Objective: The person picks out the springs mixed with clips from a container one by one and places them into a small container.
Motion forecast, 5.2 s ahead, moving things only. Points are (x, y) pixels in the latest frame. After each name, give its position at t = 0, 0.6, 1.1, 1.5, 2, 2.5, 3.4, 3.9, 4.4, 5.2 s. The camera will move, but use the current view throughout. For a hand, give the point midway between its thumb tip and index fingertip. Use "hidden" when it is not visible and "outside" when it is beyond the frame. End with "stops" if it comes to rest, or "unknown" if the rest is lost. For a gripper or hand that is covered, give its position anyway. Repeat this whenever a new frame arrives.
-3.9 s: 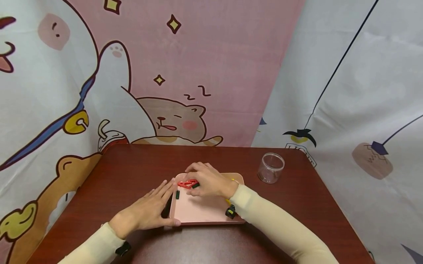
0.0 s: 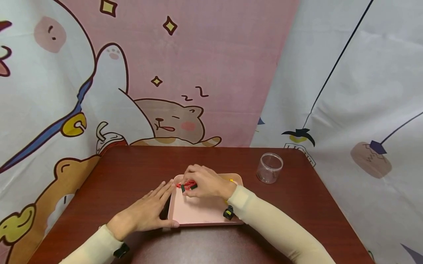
dark green spring: (183, 188) (188, 189) (196, 185) (199, 183) (203, 182) (207, 180) (217, 175) (223, 174) (228, 173) (239, 169)
right hand: (188, 190) (193, 191) (201, 188) (204, 186) (208, 185) (212, 184) (222, 179) (228, 178) (233, 176) (244, 172)

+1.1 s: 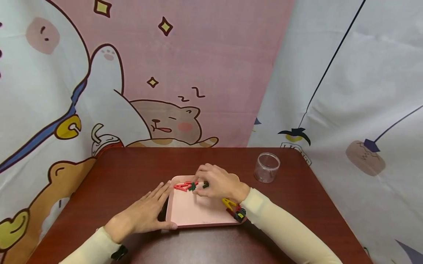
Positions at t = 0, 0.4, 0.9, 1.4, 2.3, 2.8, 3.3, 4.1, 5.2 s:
dark green spring: (194, 186) (197, 184) (201, 182) (205, 181) (215, 176) (220, 175) (225, 173) (237, 169) (253, 162)
right hand: (199, 189) (201, 187) (205, 185) (210, 184) (220, 180) (225, 178) (230, 176) (242, 172) (258, 164)

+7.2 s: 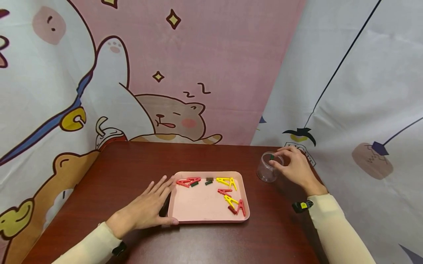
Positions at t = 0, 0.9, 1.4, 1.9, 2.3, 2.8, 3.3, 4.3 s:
right hand: (278, 161) (277, 160) (277, 158) (277, 159) (273, 161) (259, 168) (249, 179) (232, 201)

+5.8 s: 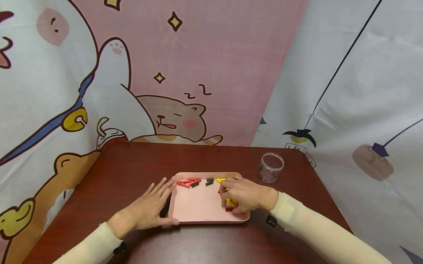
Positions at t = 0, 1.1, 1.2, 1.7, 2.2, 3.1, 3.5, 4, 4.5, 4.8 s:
dark red spring: (229, 209) (228, 207) (228, 207) (228, 198) (230, 193) (230, 189) (231, 187) (232, 186) (236, 183) (239, 180)
right hand: (232, 212) (232, 211) (232, 210) (232, 201) (235, 197) (234, 193) (235, 190) (237, 189) (241, 186) (243, 184)

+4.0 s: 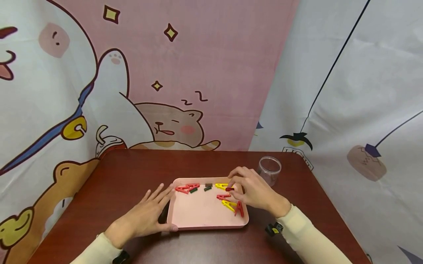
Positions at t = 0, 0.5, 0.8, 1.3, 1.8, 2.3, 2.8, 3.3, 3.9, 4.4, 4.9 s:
dark red spring: (230, 189) (233, 186) (236, 184) (240, 180) (244, 176) (248, 173) (251, 172) (255, 169) (260, 165) (264, 163) (267, 162)
right hand: (235, 192) (238, 190) (241, 188) (245, 184) (249, 180) (252, 177) (254, 175) (259, 172) (266, 169) (269, 166) (271, 165)

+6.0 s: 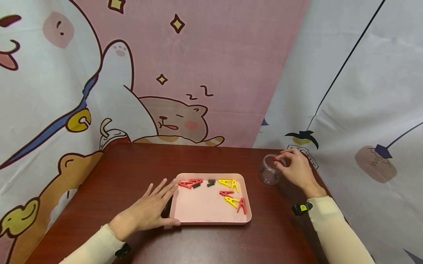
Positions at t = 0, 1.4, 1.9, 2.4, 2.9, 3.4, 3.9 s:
right hand: (281, 163) (279, 158) (276, 158) (267, 160) (255, 165) (237, 171) (220, 176)

